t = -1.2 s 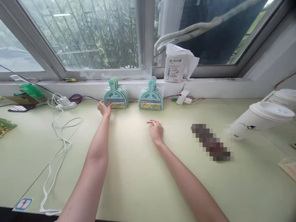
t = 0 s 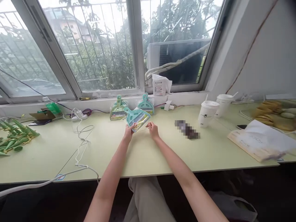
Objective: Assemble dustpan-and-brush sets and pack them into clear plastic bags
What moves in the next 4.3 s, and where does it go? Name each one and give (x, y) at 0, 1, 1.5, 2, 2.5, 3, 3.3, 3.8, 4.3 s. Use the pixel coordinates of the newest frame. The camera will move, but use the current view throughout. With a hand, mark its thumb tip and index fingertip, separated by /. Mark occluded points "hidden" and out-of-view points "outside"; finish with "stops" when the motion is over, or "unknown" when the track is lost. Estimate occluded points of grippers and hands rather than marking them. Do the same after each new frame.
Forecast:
teal dustpan: (137, 118) (140, 126) (145, 122) (146, 127) (148, 133) (135, 136) (135, 136) (136, 134) (151, 136)
teal brush with blue bristles: (136, 117) (139, 125) (144, 122) (144, 127) (144, 134) (158, 133) (161, 134) (163, 134) (151, 137)
colorful label card: (141, 123) (146, 129) (149, 125) (164, 121) (172, 120) stops
clear plastic bag: (137, 118) (138, 125) (104, 128) stops
left hand: (136, 124)/(133, 122) (126, 124)/(128, 124) (114, 125)/(108, 123) unknown
right hand: (148, 123)/(145, 126) (146, 127)/(148, 125) (150, 125)/(152, 123) (163, 121)/(160, 122) (148, 125)/(147, 127) (160, 124)/(161, 125) (160, 128)/(162, 128) (159, 130)/(160, 128) (146, 134)/(147, 133)

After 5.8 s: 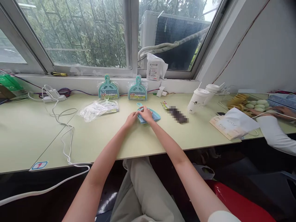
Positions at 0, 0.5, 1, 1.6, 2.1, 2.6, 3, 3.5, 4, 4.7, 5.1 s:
teal dustpan: (148, 115) (131, 112) (126, 110) (131, 111) (132, 107) (134, 107) (136, 107) (137, 105) (137, 105) (138, 107) (138, 108)
teal brush with blue bristles: (148, 115) (131, 112) (126, 111) (131, 111) (131, 106) (132, 106) (135, 106) (136, 104) (136, 103) (137, 106) (137, 107)
colorful label card: (165, 105) (166, 106) (146, 112) (152, 108) (137, 109) (138, 110) (140, 110) (141, 109) (141, 109) (142, 111) (142, 111)
left hand: (138, 113)/(139, 114) (125, 111)/(125, 109) (121, 110)/(121, 108) (128, 110)/(125, 108) (131, 109)/(128, 106) (131, 112)/(129, 106) (132, 111)/(132, 107) (133, 114)/(132, 106) (131, 110)/(132, 105) (135, 114)/(133, 107) (135, 114)/(133, 107)
right hand: (139, 111)/(140, 109) (154, 105)/(157, 102) (147, 111)/(146, 110) (151, 108)/(151, 108) (134, 116)/(130, 112) (140, 110)/(143, 105) (141, 112)/(142, 111) (142, 112)/(142, 110) (141, 110)/(142, 109) (144, 109)/(144, 109) (143, 109)/(143, 109)

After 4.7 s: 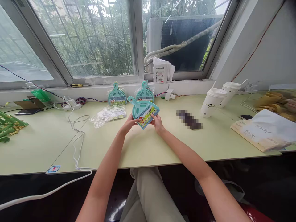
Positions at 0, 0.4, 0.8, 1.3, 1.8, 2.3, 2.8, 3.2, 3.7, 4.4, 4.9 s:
teal dustpan: (145, 112) (144, 113) (145, 113) (148, 112) (148, 122) (143, 120) (145, 111) (144, 111) (145, 109) stops
teal brush with blue bristles: (144, 111) (143, 112) (144, 112) (147, 111) (147, 122) (142, 118) (144, 110) (144, 110) (144, 108) (146, 106) (146, 106)
colorful label card: (148, 117) (148, 117) (149, 116) (152, 116) (154, 122) (147, 121) (149, 115) (148, 115) (149, 114) stops
clear plastic bag: (103, 117) (103, 117) (103, 117) (117, 115) (120, 115) (124, 111) (125, 98) (133, 96) (139, 100) (144, 101) (145, 102)
left hand: (141, 120)/(140, 112) (141, 120)/(139, 112) (129, 113)/(128, 110) (129, 121)/(134, 122) (125, 121)/(127, 120) (129, 117)/(131, 118) (127, 107)/(121, 104) (132, 109)/(135, 108) (139, 112)/(142, 111) (143, 115)/(132, 109) (141, 114)/(131, 110)
right hand: (150, 114)/(151, 114) (150, 114)/(150, 114) (148, 115)/(151, 114) (152, 115)/(154, 113) (154, 120)/(154, 118) (148, 120)/(149, 118) (149, 114)/(149, 114) stops

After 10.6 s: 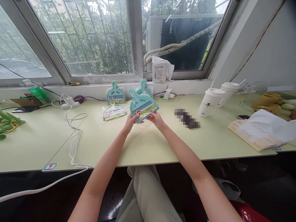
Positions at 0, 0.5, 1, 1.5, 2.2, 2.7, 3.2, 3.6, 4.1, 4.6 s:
teal dustpan: (143, 105) (141, 108) (138, 110) (142, 111) (146, 107) (141, 95) stops
teal brush with blue bristles: (142, 104) (141, 106) (138, 109) (142, 109) (146, 106) (141, 94) stops
colorful label card: (146, 112) (144, 114) (139, 116) (145, 117) (146, 115) (142, 101) stops
clear plastic bag: (143, 105) (141, 108) (138, 110) (142, 111) (146, 107) (141, 95) stops
green dustpan and brush set: (114, 112) (114, 112) (114, 112) (114, 112) (114, 112) (114, 112) (114, 112) (114, 112) (112, 112) (134, 128)
colorful label card: (115, 115) (115, 115) (115, 115) (115, 115) (115, 115) (115, 115) (115, 115) (115, 115) (112, 116) (134, 135)
clear plastic bag: (114, 112) (114, 112) (114, 112) (114, 112) (114, 112) (114, 112) (114, 112) (114, 112) (111, 111) (134, 129)
left hand: (140, 115)/(140, 112) (138, 115)/(136, 112) (132, 117)/(133, 115) (140, 118)/(141, 118) (138, 116)/(137, 115) (135, 103)/(134, 103) (134, 101)/(133, 98) (135, 99)/(132, 96) (125, 109)/(122, 104) (128, 133)/(129, 126)
right hand: (148, 112)/(149, 110) (152, 111)/(150, 113) (152, 113)/(149, 112) (155, 109)/(153, 108) (157, 113)/(157, 110) (152, 102)/(152, 101) (150, 100)/(152, 95) (152, 98)/(153, 95) (147, 107)/(147, 107) (141, 122)/(144, 114)

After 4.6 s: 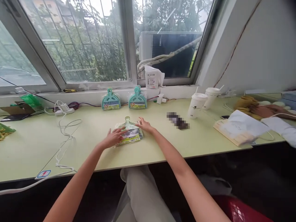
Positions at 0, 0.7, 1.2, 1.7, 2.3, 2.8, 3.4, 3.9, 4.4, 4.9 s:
green dustpan and brush set: (129, 133) (136, 121) (133, 117) (138, 118) (145, 117) (139, 119) (132, 122) (134, 126) (138, 127) (134, 122)
colorful label card: (129, 139) (138, 128) (138, 121) (143, 119) (149, 118) (143, 120) (139, 125) (156, 117) (164, 116) (164, 116)
clear plastic bag: (129, 133) (136, 121) (132, 117) (134, 118) (102, 114) (97, 131) stops
left hand: (123, 137)/(125, 131) (131, 121)/(130, 121) (130, 123)/(128, 118) (129, 120)/(130, 119) (101, 121)/(99, 119) (128, 117)/(127, 115) (123, 117)/(125, 119) (126, 119)/(128, 123) (130, 120)/(132, 124) (129, 119)/(129, 117)
right hand: (135, 126)/(138, 118) (145, 115)/(144, 113) (141, 119)/(143, 118) (146, 116)/(149, 114) (151, 115)/(154, 113) (146, 118)/(148, 117) (139, 123)/(140, 124) (157, 111)/(158, 114) (153, 114)/(153, 113) (137, 121)/(137, 118)

